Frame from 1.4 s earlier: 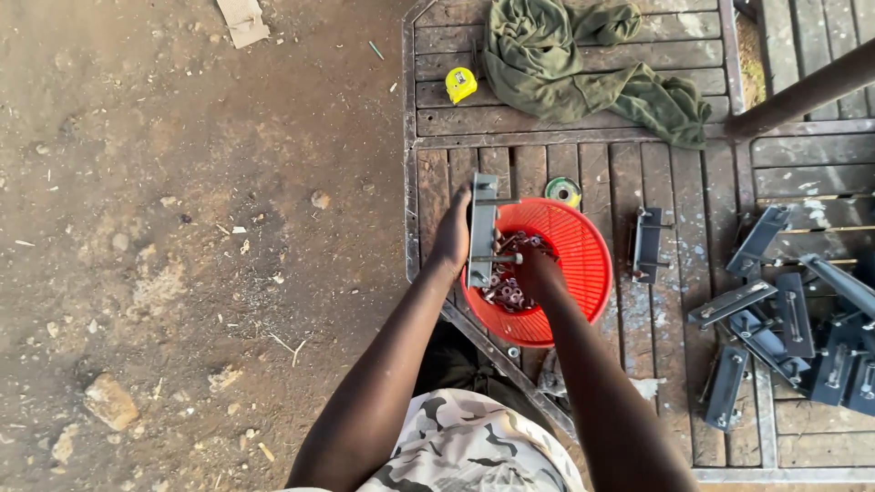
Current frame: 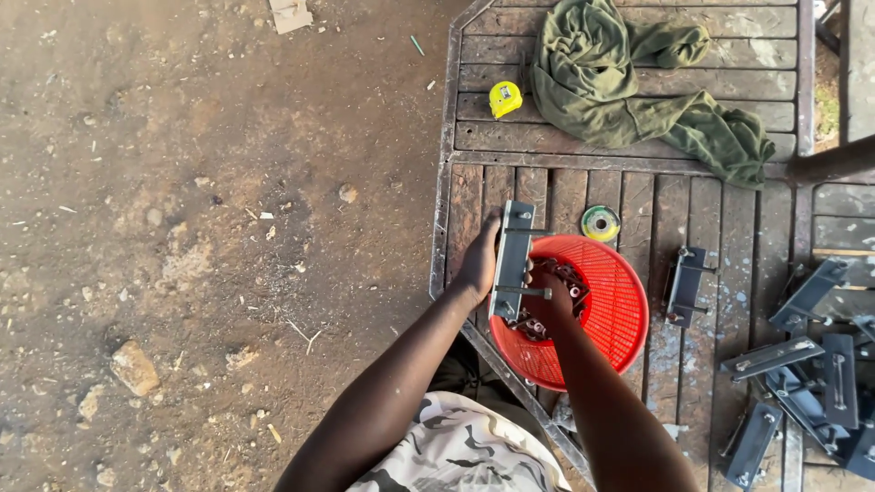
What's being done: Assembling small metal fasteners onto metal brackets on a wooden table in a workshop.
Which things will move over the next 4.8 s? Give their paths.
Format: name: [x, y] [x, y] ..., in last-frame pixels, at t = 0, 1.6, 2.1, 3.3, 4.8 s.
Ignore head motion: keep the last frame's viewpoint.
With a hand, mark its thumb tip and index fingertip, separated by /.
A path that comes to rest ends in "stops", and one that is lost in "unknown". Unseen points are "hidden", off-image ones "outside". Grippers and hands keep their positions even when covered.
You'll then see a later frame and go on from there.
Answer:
left hand: [489, 207]/[528, 232] [520, 214]/[534, 244] [518, 207]/[516, 213] [515, 217]/[523, 228] [521, 215]/[519, 223]
right hand: [526, 291]/[528, 287] [533, 295]/[529, 297] [537, 290]/[526, 299] [515, 304]/[521, 274] [563, 293]/[567, 301]

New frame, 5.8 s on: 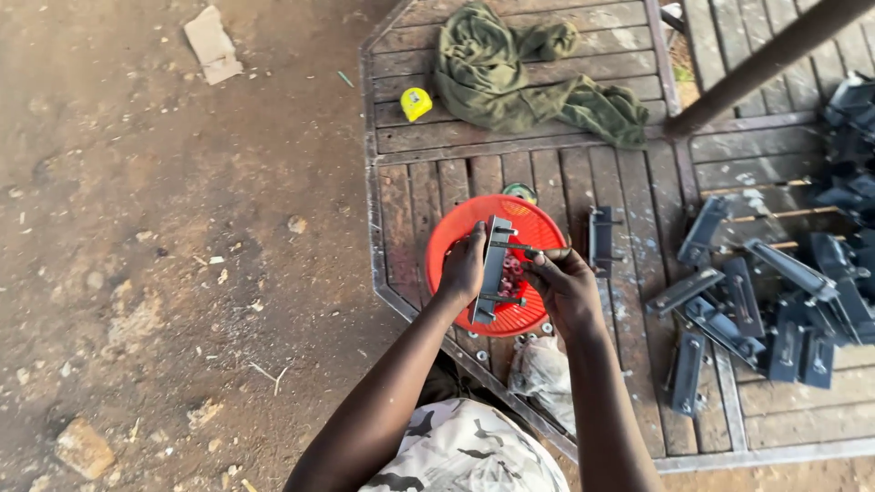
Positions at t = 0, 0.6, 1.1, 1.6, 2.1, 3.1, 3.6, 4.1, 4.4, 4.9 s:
grey metal bracket with bolts: [492, 271] [533, 293] [541, 301] [546, 307] [542, 315] [541, 331] [534, 331] [529, 335] [536, 336] [558, 338]
small metal nut: [532, 250] [573, 272] [585, 283] [593, 296] [595, 305] [595, 335] [580, 332] [567, 311] [580, 321] hidden
left hand: [489, 221]/[492, 245] [537, 250]/[541, 277] [541, 264]/[547, 291] [545, 269]/[550, 299] [542, 276]/[544, 307] [546, 289]/[542, 323] [537, 292]/[539, 323] [511, 282]/[549, 313] [545, 296]/[547, 327] [575, 303]/[565, 335]
right hand: [540, 257]/[544, 259] [579, 274]/[578, 261] [585, 289]/[583, 279] [596, 298]/[595, 295] [598, 305]/[594, 296] [603, 320]/[585, 343] [590, 329]/[582, 331] [602, 329]/[602, 317] [624, 322]/[615, 307] [598, 327]/[602, 310]

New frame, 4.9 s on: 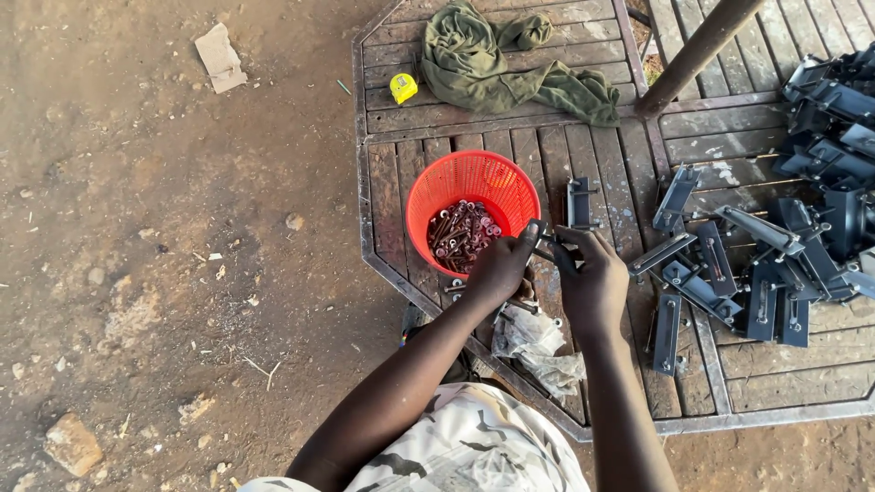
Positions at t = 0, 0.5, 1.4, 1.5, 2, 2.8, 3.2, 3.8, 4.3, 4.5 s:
grey metal bracket with bolts: [525, 265] [538, 260] [556, 253] [546, 242] [522, 221] [465, 167] [429, 146] [428, 149] [423, 144] [426, 155]
small metal nut: hidden hidden hidden hidden [557, 199] [502, 153] [467, 123] [463, 127] [456, 117] [460, 131]
left hand: [538, 226]/[533, 266] [550, 227]/[542, 262] [574, 223]/[561, 258] [564, 214]/[551, 252] [543, 183]/[528, 224] [485, 129]/[476, 165] [452, 106]/[449, 152] [444, 108]/[446, 152] [441, 99]/[443, 145] [441, 112]/[438, 152]
right hand: [557, 243]/[560, 225] [565, 233]/[579, 244] [591, 226]/[602, 230] [577, 229]/[591, 226] [554, 202]/[571, 209] [499, 156]/[514, 166] [471, 207]/[471, 221] [495, 226]/[495, 219] [479, 223]/[486, 201] [450, 251]/[452, 249]

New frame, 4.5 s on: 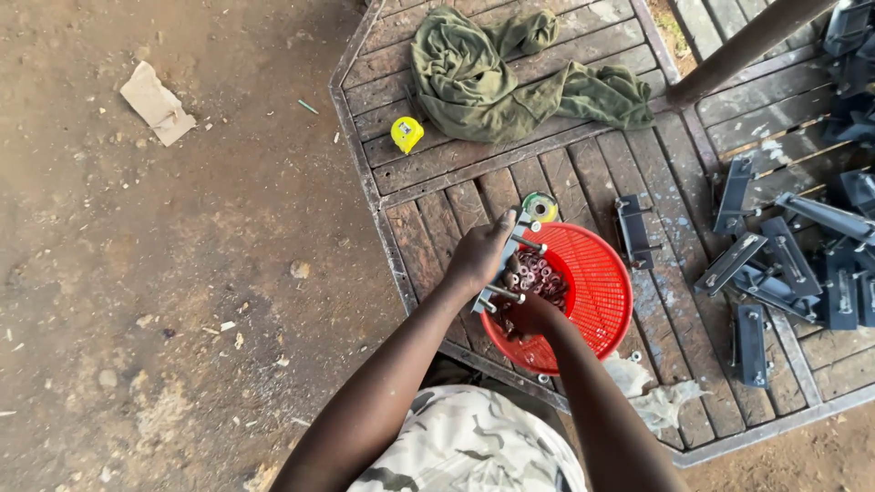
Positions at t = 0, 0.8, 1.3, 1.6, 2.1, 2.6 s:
grey metal bracket with bolts: [502, 260] [500, 262] [519, 256] [523, 252] stops
small metal nut: [543, 249] [544, 251] [558, 252] [561, 250] stops
small metal nut: [536, 225] [537, 230] [560, 236] [563, 234] stops
left hand: [511, 209]/[511, 249] [521, 214]/[521, 258] [547, 221]/[531, 265] [549, 218]/[534, 261] [551, 215]/[533, 258] [549, 213]/[537, 253]
right hand: [518, 315]/[515, 307] [536, 277]/[543, 265] [497, 303]/[504, 302] [496, 317]/[503, 295] [536, 304]/[537, 280] [537, 285]/[532, 272]

